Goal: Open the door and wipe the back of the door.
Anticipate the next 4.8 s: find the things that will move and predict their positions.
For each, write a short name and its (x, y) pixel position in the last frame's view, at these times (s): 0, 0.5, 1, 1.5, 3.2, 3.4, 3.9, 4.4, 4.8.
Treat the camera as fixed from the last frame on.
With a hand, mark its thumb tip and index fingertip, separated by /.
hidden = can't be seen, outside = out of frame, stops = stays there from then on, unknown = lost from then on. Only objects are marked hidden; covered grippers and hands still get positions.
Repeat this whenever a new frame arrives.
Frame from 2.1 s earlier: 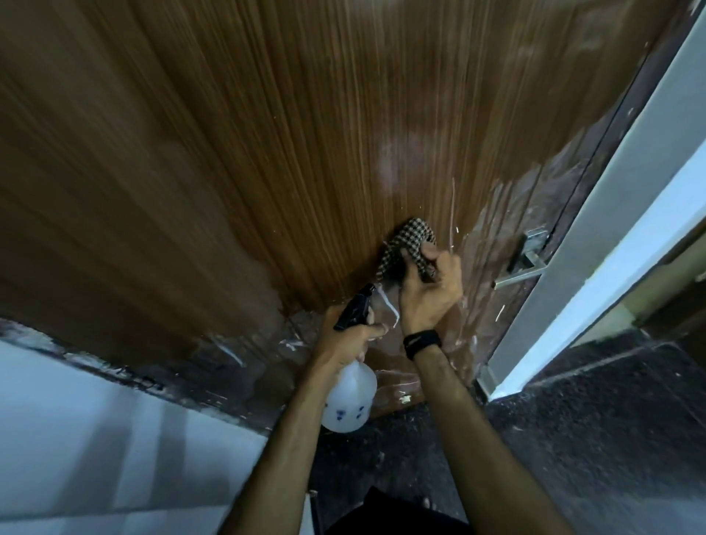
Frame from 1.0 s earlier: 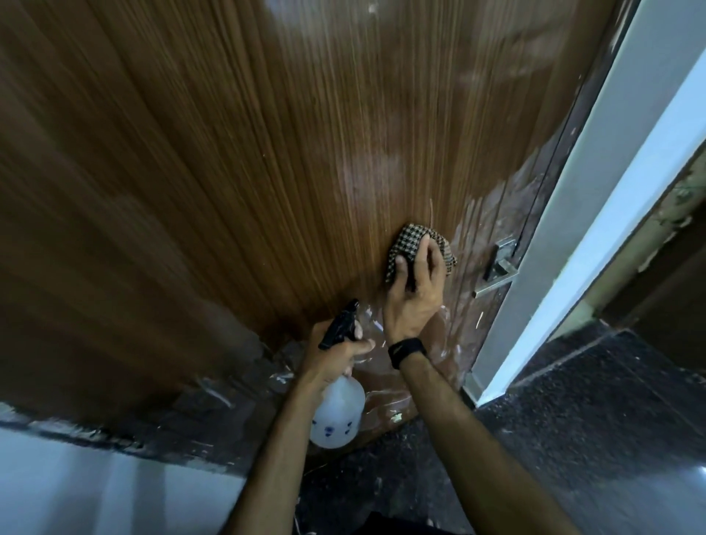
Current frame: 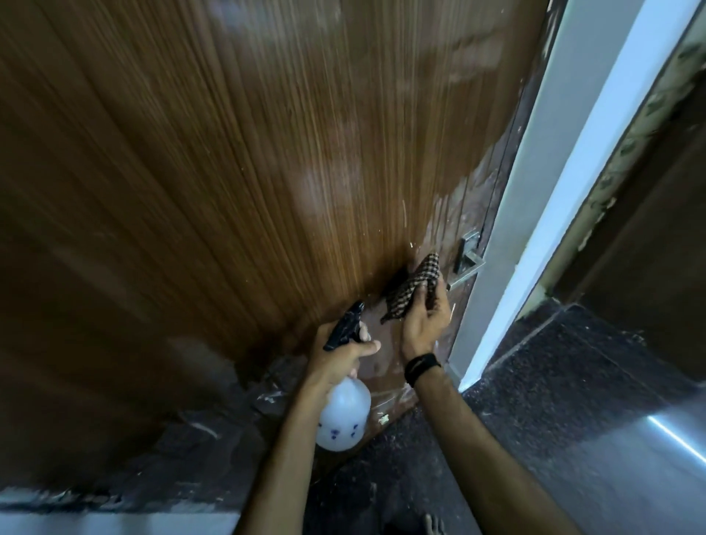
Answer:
translucent spray bottle with black nozzle: (344, 395) (383, 375) (392, 345) (396, 317) (448, 241) (449, 238) (450, 248) (454, 231) (461, 230)
black and white checkered cloth: (414, 286) (447, 256) (449, 242) (453, 228) (514, 132) (512, 138) (511, 153) (520, 115) (549, 19)
left hand: (376, 347)/(366, 342) (417, 325)/(403, 324) (416, 300)/(410, 298) (423, 275)/(416, 271) (488, 196)/(482, 190) (485, 194)/(481, 187) (483, 198)/(476, 194) (489, 181)/(481, 176) (491, 174)/(482, 169)
right hand: (423, 284)/(432, 270) (454, 256)/(462, 238) (441, 239)/(456, 227) (438, 223)/(457, 211) (506, 127)/(531, 113) (499, 138)/(520, 124) (502, 143)/(520, 133) (501, 116)/(524, 92) (529, 22)/outside

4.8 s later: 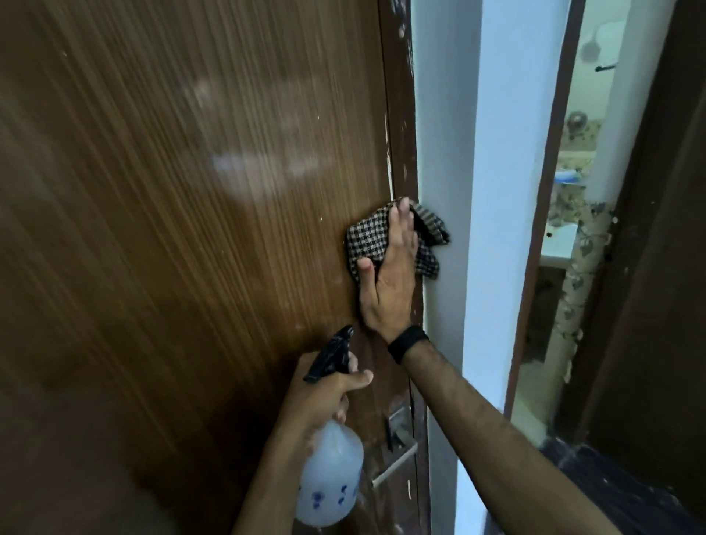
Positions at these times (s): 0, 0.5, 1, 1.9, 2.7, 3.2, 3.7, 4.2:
translucent spray bottle with black nozzle: (330, 448) (364, 461) outside outside outside outside outside outside
black and white checkered cloth: (393, 238) (398, 294) (327, 375) (305, 467) (234, 474) (200, 523) outside outside
left hand: (367, 373)/(354, 372) (376, 378)/(363, 381) (342, 525)/(326, 534) outside outside outside outside outside
right hand: (368, 247)/(395, 210) (376, 308)/(388, 274) (318, 411)/(298, 377) (321, 464)/(281, 502) (258, 507)/(202, 513) outside outside outside

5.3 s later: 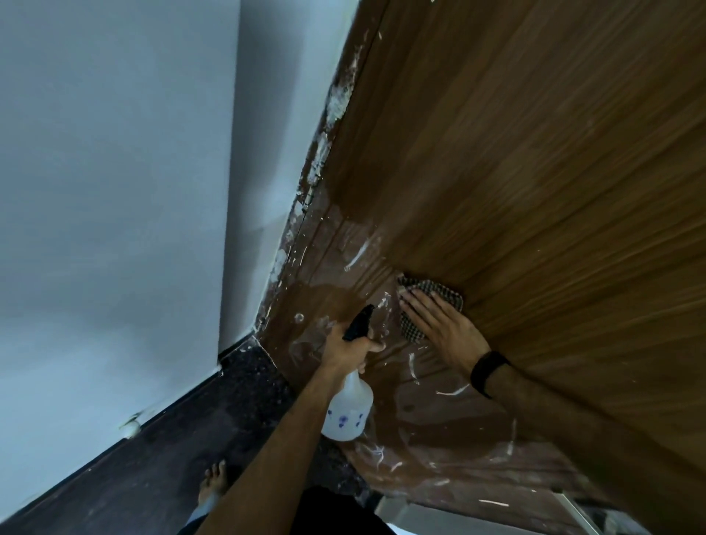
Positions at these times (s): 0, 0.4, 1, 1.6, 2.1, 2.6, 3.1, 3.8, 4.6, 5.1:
translucent spray bottle with black nozzle: (350, 388) (347, 388) (358, 377) (318, 343) (311, 333) (311, 332) (302, 327) (300, 313) (287, 316) (290, 330)
black and white checkered cloth: (428, 304) (429, 260) (421, 266) (383, 238) (374, 206) (369, 220) (349, 242) (346, 217) (324, 216) (332, 200)
left hand: (380, 349)/(368, 340) (376, 345)/(365, 339) (380, 338)/(363, 325) (345, 304)/(337, 296) (338, 291)/(330, 281) (342, 289)/(315, 264) (330, 285)/(308, 264) (321, 270)/(304, 257) (313, 278)/(306, 264) (322, 293)/(312, 274)
right hand: (419, 332)/(404, 297) (410, 293)/(405, 249) (400, 302)/(403, 256) (367, 273)/(361, 230) (358, 242)/(351, 195) (357, 253)/(345, 210) (347, 268)/(328, 233) (340, 244)/(326, 205) (322, 245)/(305, 213) (328, 230)/(318, 189)

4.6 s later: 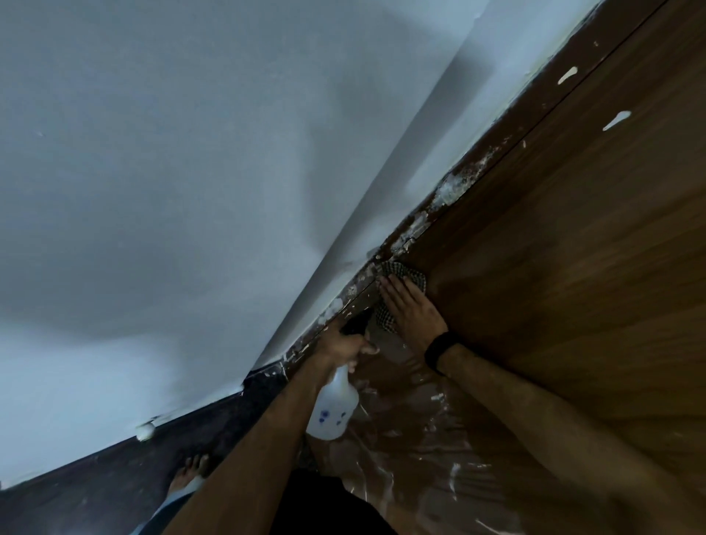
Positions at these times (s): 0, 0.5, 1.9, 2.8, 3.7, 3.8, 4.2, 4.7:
translucent spray bottle with black nozzle: (336, 388) (337, 408) (356, 454) (341, 451) (343, 444) (343, 454) (347, 491) (354, 488)
black and white checkered cloth: (398, 289) (413, 277) (439, 326) (378, 349) (453, 345) (477, 362) (557, 450) (576, 482)
left hand: (374, 355)/(368, 336) (378, 373)/(373, 351) (391, 410)/(369, 380) (363, 395)/(341, 378) (393, 418)/(381, 389) (396, 430)/(388, 396) (400, 480)/(397, 467) (415, 483)/(415, 447)
right hand: (388, 317)/(380, 281) (400, 305)/(402, 263) (427, 354)/(425, 314) (375, 371)/(365, 342) (445, 374)/(443, 332) (471, 386)/(466, 346) (555, 473)/(566, 437) (562, 508)/(587, 498)

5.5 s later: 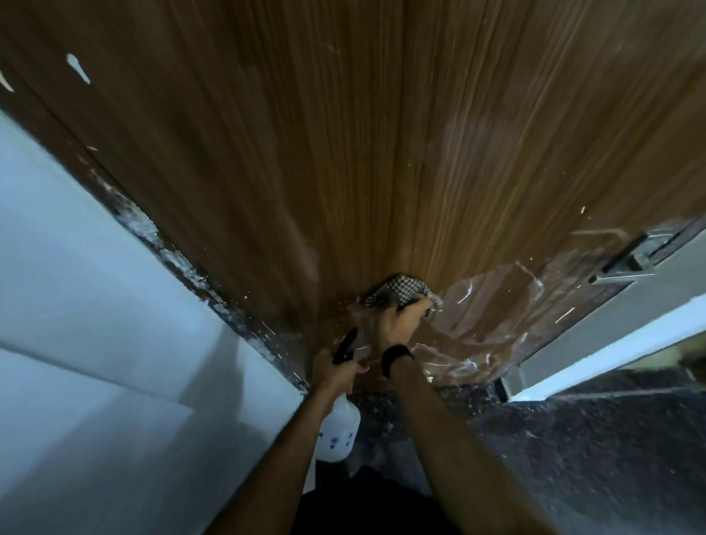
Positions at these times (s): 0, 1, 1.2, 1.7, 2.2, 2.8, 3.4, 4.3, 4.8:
translucent spray bottle with black nozzle: (339, 413) (312, 401) (342, 399) (412, 382) (428, 370) (416, 356) (477, 339) (494, 321) (525, 317)
black and white checkered cloth: (402, 292) (355, 300) (397, 296) (500, 311) (510, 278) (519, 267) (552, 293) (565, 264) (576, 266)
left hand: (367, 365)/(354, 342) (329, 363)/(326, 355) (361, 363)/(356, 358) (444, 356)/(444, 348) (455, 338)/(456, 330) (446, 332)/(445, 327) (513, 323)/(518, 313) (527, 303)/(532, 291) (563, 304)/(570, 294)
right hand: (395, 307)/(410, 295) (353, 315)/(365, 304) (395, 302)/(408, 299) (492, 326)/(510, 317) (505, 286)/(521, 284) (519, 270)/(530, 273) (551, 297)/(564, 301) (566, 265)/(578, 267) (570, 275)/(580, 278)

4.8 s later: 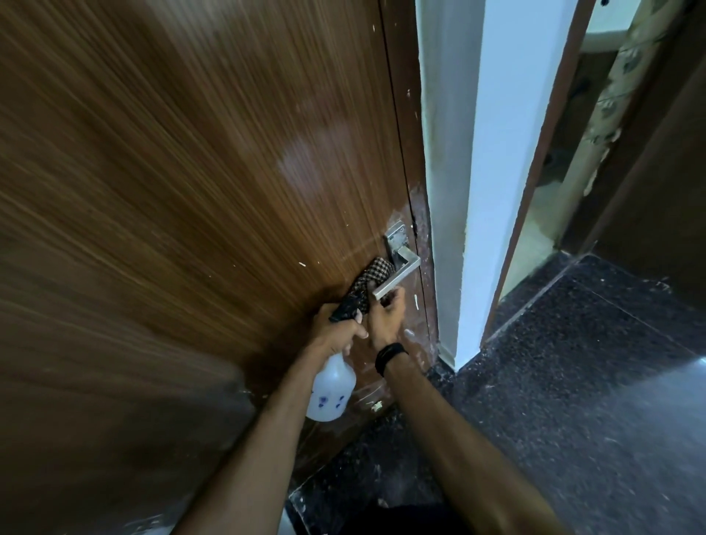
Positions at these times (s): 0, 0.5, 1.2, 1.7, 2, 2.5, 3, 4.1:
translucent spray bottle with black nozzle: (334, 373) (339, 371) (357, 366) (385, 355) (391, 352) (388, 364) (378, 368) (360, 378)
black and white checkered cloth: (371, 279) (374, 271) (401, 288) (430, 263) (400, 236) (390, 248) (401, 240) (407, 266)
left hand: (362, 335)/(359, 325) (368, 332)/(361, 317) (384, 329)/(381, 316) (409, 311)/(404, 306) (414, 301)/(399, 299) (407, 315)/(400, 318) (402, 318)/(392, 312) (394, 329)/(389, 336)
right hand: (371, 289)/(379, 288) (374, 279)/(381, 274) (395, 286)/(407, 304) (432, 261)/(433, 265) (407, 244)/(418, 241) (403, 268)/(407, 242) (407, 243)/(415, 230) (418, 277)/(424, 260)

